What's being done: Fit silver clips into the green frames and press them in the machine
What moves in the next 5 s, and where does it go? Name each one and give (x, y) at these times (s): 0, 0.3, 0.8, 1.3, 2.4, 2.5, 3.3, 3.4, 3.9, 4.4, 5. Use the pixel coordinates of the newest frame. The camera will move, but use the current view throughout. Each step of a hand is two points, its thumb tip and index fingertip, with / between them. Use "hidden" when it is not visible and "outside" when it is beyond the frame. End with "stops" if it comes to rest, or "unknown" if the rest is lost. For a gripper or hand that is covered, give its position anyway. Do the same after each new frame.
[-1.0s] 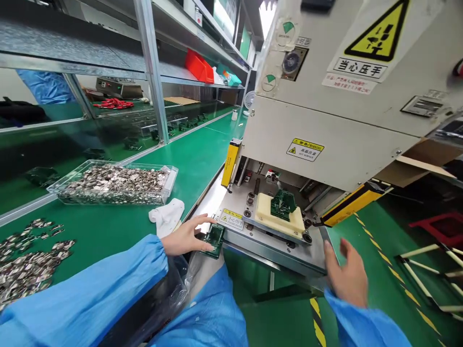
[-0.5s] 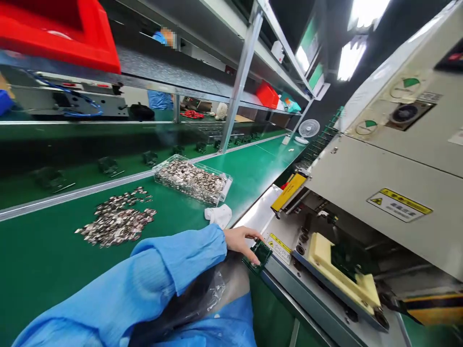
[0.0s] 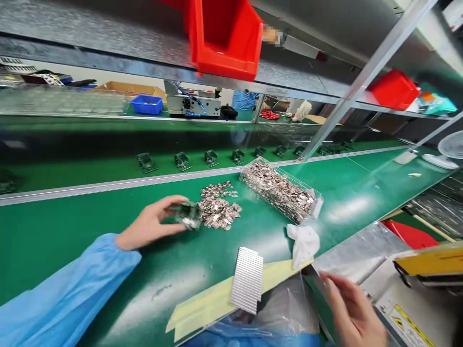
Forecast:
green plastic frame: (188, 215) (98, 176) (121, 164) stops
green plastic frame: hidden outside outside (22, 170) (148, 234) (145, 236) (229, 264) (230, 266) (232, 273) (245, 285) (250, 272)
left hand: (188, 225)/(190, 201) (105, 177)/(79, 166) unknown
right hand: (326, 286)/(324, 276) (237, 192)/(236, 193) unknown

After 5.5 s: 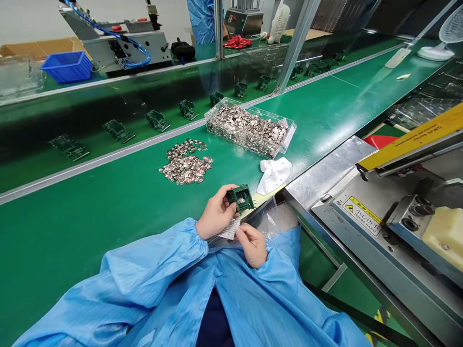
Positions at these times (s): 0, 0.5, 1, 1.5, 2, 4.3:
green plastic frame: hidden hidden hidden hidden outside (183, 163)
green plastic frame: (240, 199) (245, 199) (239, 197) (241, 200) (246, 207) hidden
left hand: (241, 204)/(239, 189) (242, 205)/(243, 189) (237, 202)/(236, 187) (238, 205)/(239, 192) (241, 210)/(245, 195) (176, 175)/(178, 149)
right hand: (236, 229)/(233, 238) (241, 228)/(238, 238) (254, 223)/(252, 224) (242, 201)/(242, 203) (257, 219)/(266, 193) unknown

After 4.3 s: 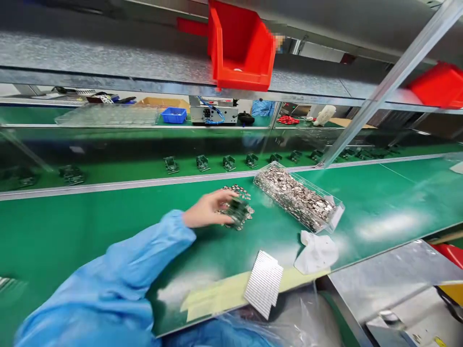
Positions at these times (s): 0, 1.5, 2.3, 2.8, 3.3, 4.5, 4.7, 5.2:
green plastic frame: (237, 211) (158, 164) stops
green plastic frame: (72, 174) hidden (199, 235) (246, 263) (245, 267) (297, 270) (301, 271) (287, 266)
small silver clip: hidden (256, 232) (252, 271) hidden hidden hidden hidden hidden

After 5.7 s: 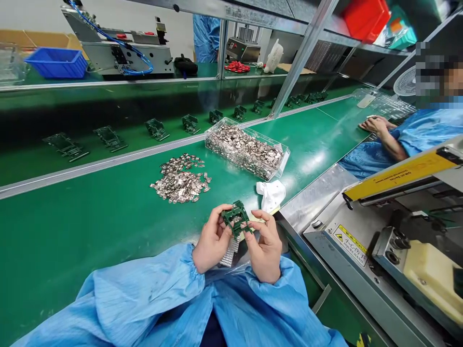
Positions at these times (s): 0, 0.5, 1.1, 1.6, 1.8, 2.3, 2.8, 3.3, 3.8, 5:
green plastic frame: outside outside outside outside outside (361, 226) (298, 250) (302, 248) (61, 166) (64, 150)
green plastic frame: (237, 220) (241, 224) (241, 227) (430, 339) outside outside outside outside hidden hidden
left hand: (235, 223)/(232, 208) (234, 229)/(236, 214) (237, 231)/(236, 215) (391, 289)/(403, 258) outside (420, 257)/(397, 221) (325, 265)/(326, 244) (316, 267)/(329, 248) (65, 173)/(39, 158) outside
right hand: (246, 228)/(244, 225) (241, 225)/(242, 232) (251, 233)/(255, 227) outside outside outside outside outside unknown

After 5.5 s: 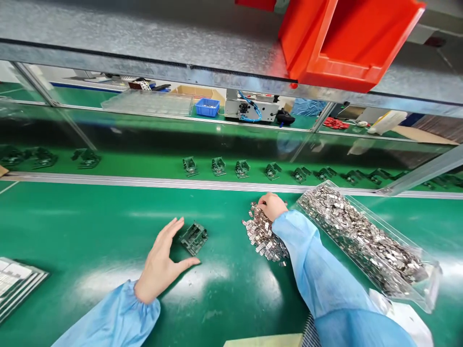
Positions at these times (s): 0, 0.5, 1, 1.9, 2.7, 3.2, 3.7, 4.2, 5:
green plastic frame: (193, 238) (195, 238) (227, 256) (272, 319) outside outside outside outside hidden
left hand: (195, 254)/(184, 219) (201, 255)/(199, 218) (238, 276)/(224, 240) (273, 325)/(267, 297) outside/(313, 337) outside/(348, 337) outside/(346, 336) outside/(346, 339) unknown
right hand: (258, 204)/(259, 205) (258, 209)/(259, 210) (272, 262)/(267, 262) (279, 322)/(287, 315) outside outside outside outside unknown

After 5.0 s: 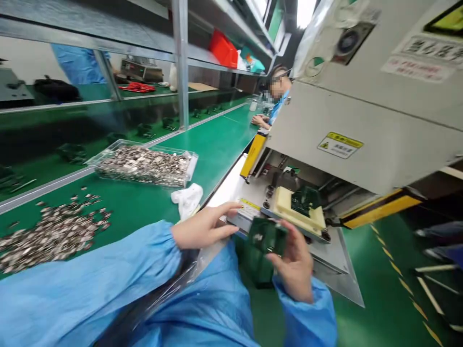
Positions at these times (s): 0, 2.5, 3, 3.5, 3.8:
small silver clip: hidden hidden hidden (4, 267) (58, 296)
right hand: (267, 252)/(281, 225) (10, 201)/(15, 201) (51, 197)/(44, 199) outside/(16, 262) (41, 296)/(76, 288)

